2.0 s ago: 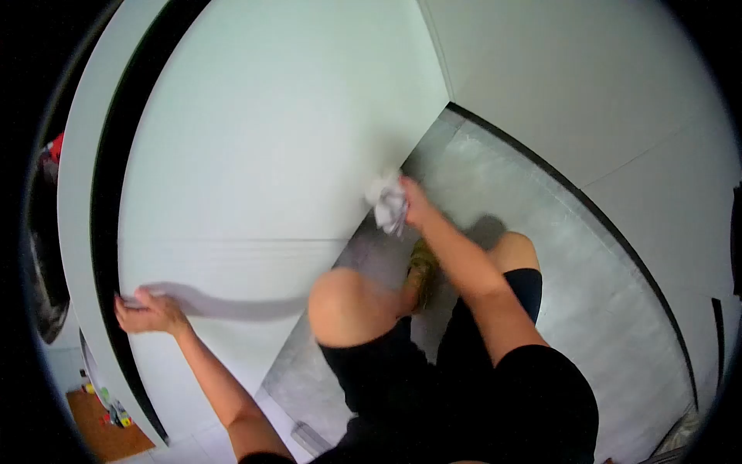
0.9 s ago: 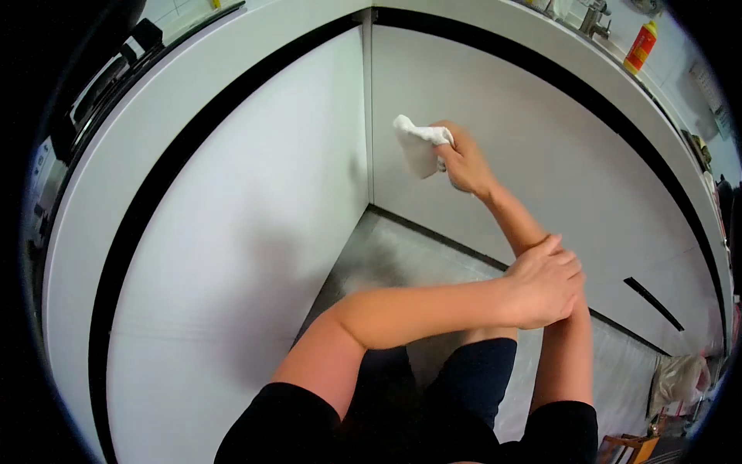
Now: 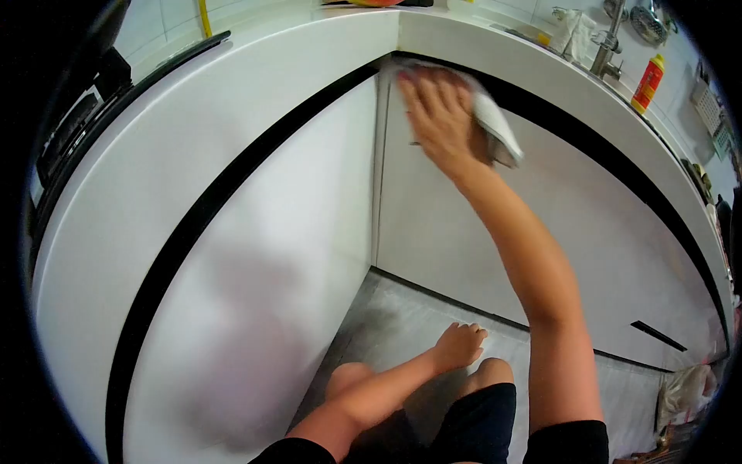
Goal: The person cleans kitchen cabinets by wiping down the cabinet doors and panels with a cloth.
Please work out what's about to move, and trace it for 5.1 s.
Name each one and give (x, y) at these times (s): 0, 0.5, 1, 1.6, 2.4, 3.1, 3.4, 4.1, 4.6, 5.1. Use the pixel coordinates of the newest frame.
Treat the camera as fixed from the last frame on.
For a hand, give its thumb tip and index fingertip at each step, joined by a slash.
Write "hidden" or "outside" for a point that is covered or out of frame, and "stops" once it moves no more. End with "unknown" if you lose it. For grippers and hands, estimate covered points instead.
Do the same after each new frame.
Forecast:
white cleaning cloth: (464, 110) (614, 190) (595, 177) (599, 186) (602, 196) (577, 233) (565, 247) (550, 217) (451, 276) (427, 222)
left hand: (478, 350)/(482, 335) (478, 367)/(483, 350) (480, 378)/(486, 361) (479, 376)/(484, 360) (474, 377)/(479, 361) (465, 382)/(470, 368) (471, 391)/(476, 380) (474, 383)/(477, 379) (479, 381)/(479, 378) (470, 390)/(471, 385)
right hand: (418, 109)/(406, 78) (589, 190)/(595, 163) (563, 173)/(561, 150) (582, 187)/(574, 164) (583, 191)/(588, 162) (558, 252)/(562, 231) (538, 258)/(547, 241) (517, 218)/(529, 196) (442, 285)/(425, 278) (413, 237)/(392, 225)

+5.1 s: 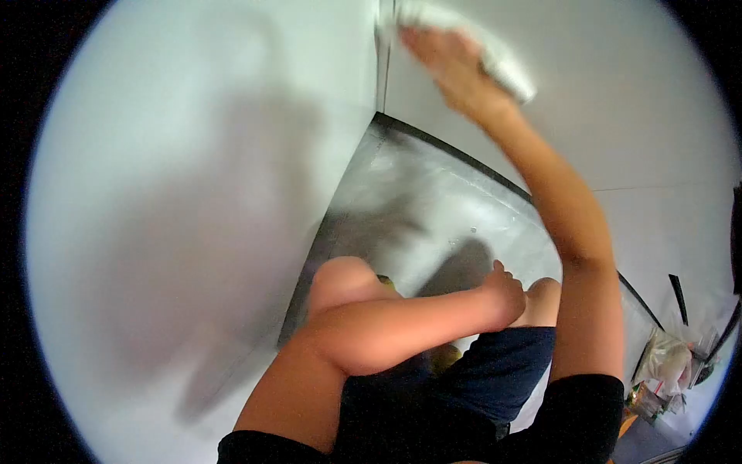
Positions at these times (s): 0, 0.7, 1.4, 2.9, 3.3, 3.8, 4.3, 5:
white cleaning cloth: (473, 49) (433, 68) (606, 189) hidden (731, 191) (692, 289) (673, 234) (661, 226)
left hand: (505, 311)/(506, 302) (509, 303)/(508, 296) (474, 287)/(487, 266) unknown
right hand: (447, 69)/(413, 46) (416, 87)/(385, 64) (591, 191)/(585, 175) unknown

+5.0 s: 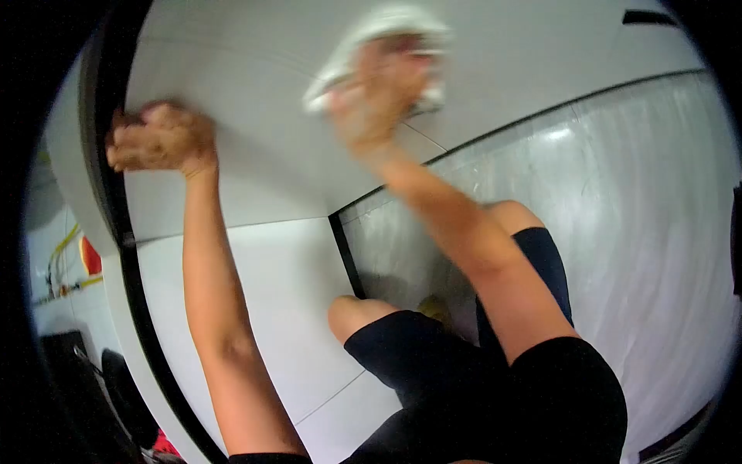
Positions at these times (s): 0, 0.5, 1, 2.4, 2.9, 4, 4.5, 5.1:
white cleaning cloth: (383, 60) (454, 148) (433, 45) (464, 140) (481, 130) (591, 72) outside hidden
left hand: (159, 109)/(131, 115) (151, 120)/(122, 128) (146, 119)/(119, 130) (147, 118)/(121, 127) (148, 119)/(123, 122) (146, 120)/(126, 131) (150, 126)/(129, 134) (148, 145)/(123, 153)
right hand: (333, 88)/(360, 46) (482, 134)/(477, 133) (383, 68)/(417, 28) (464, 132)/(486, 125) (494, 121)/(506, 115) (588, 54)/(601, 56) unknown

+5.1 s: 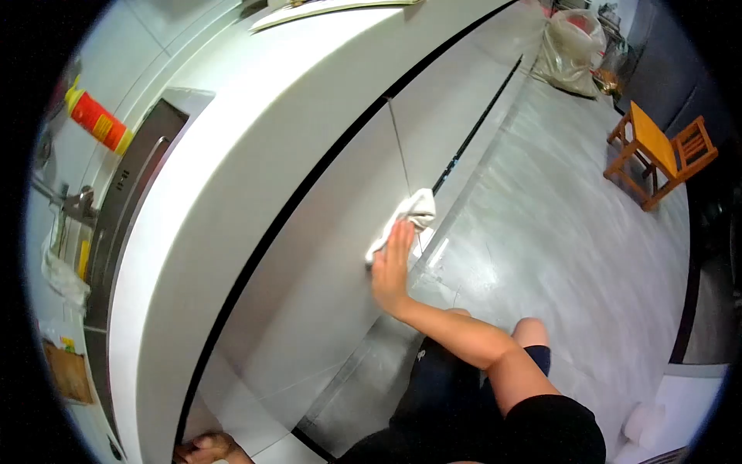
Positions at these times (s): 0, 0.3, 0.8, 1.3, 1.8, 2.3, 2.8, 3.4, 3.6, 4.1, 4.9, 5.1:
white cleaning cloth: (406, 220) (402, 126) (402, 114) (481, 36) (447, 74) (497, 54) (433, 134) (434, 149) (486, 75) (474, 86) (465, 130) (435, 190)
left hand: (193, 439)/(173, 444) (189, 437)/(174, 442) (321, 329)/(312, 316) (355, 169)/(344, 128) (366, 152)/(344, 124) (356, 152)/(341, 129) (363, 149)/(351, 123) (360, 151)/(343, 127) (363, 149)/(348, 125) (363, 149)/(349, 123) (367, 145)/(347, 119) (360, 148)/(348, 122)
right hand: (376, 248)/(395, 217) (365, 186)/(360, 140) (357, 178)/(352, 130) (458, 53)/(461, 31) (434, 97)/(427, 81) (471, 63)/(485, 38) (422, 165)/(422, 136) (426, 171)/(421, 145) (464, 93)/(476, 66) (457, 113)/(468, 84) (446, 156)/(456, 130) (427, 216)/(423, 193)

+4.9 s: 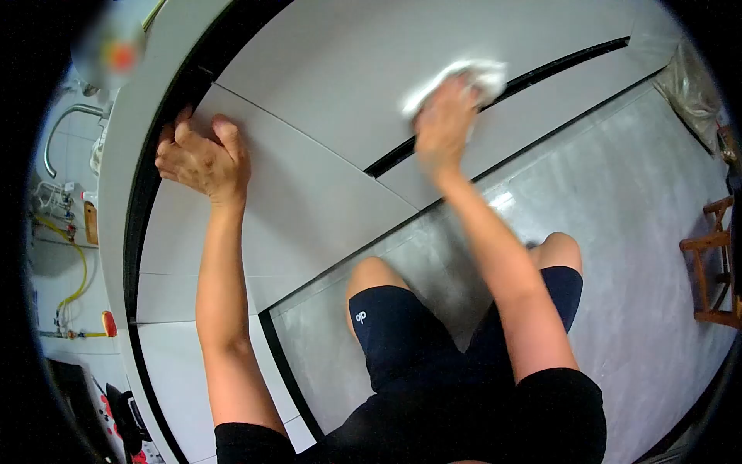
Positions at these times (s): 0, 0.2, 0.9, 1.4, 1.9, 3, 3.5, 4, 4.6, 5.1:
white cleaning cloth: (456, 88) (393, 153) (294, 68) outside outside hidden hidden (483, 18) (607, 26) (384, 148)
left hand: (222, 117)/(188, 106) (219, 119)/(189, 108) (217, 121)/(188, 109) (217, 125)/(189, 112) (213, 126)/(184, 117) (204, 137)/(179, 146) (256, 122)/(184, 126) (256, 122)/(181, 123) (259, 118)/(191, 119) (252, 126)/(188, 127)
right hand: (419, 116)/(437, 85) (376, 180)/(368, 153) (284, 123)/(243, 99) outside (318, 38)/(335, 10) unknown

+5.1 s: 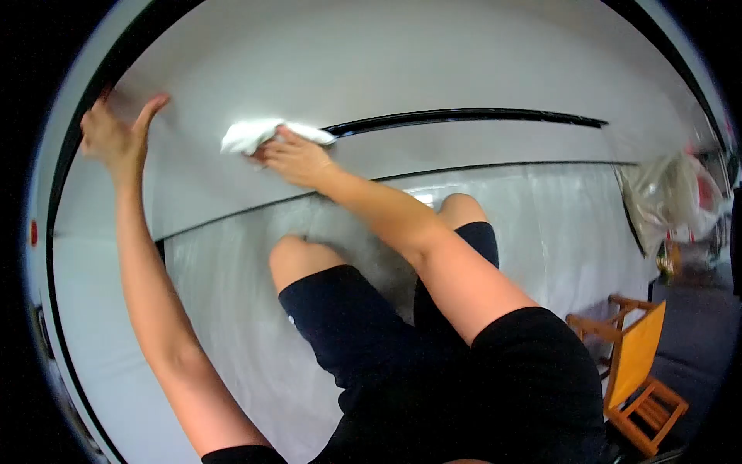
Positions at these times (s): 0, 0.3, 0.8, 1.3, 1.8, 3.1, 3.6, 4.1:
white cleaning cloth: (274, 137) (449, 99) (583, 126) (546, 126) (590, 130) (449, 135) (312, 177) (347, 148)
left hand: (160, 99)/(111, 94) (151, 102)/(107, 97) (147, 96)/(108, 89) (140, 103)/(101, 101) (147, 100)/(109, 92) (154, 99)/(102, 95) (174, 118)/(129, 100) (171, 105)/(138, 105)
right hand: (277, 163)/(265, 151) (431, 114)/(432, 92) (580, 118)/(595, 118) (530, 137)/(544, 120) (574, 135)/(580, 122) (447, 157)/(431, 150) (332, 186)/(311, 188) (358, 170)/(336, 165)

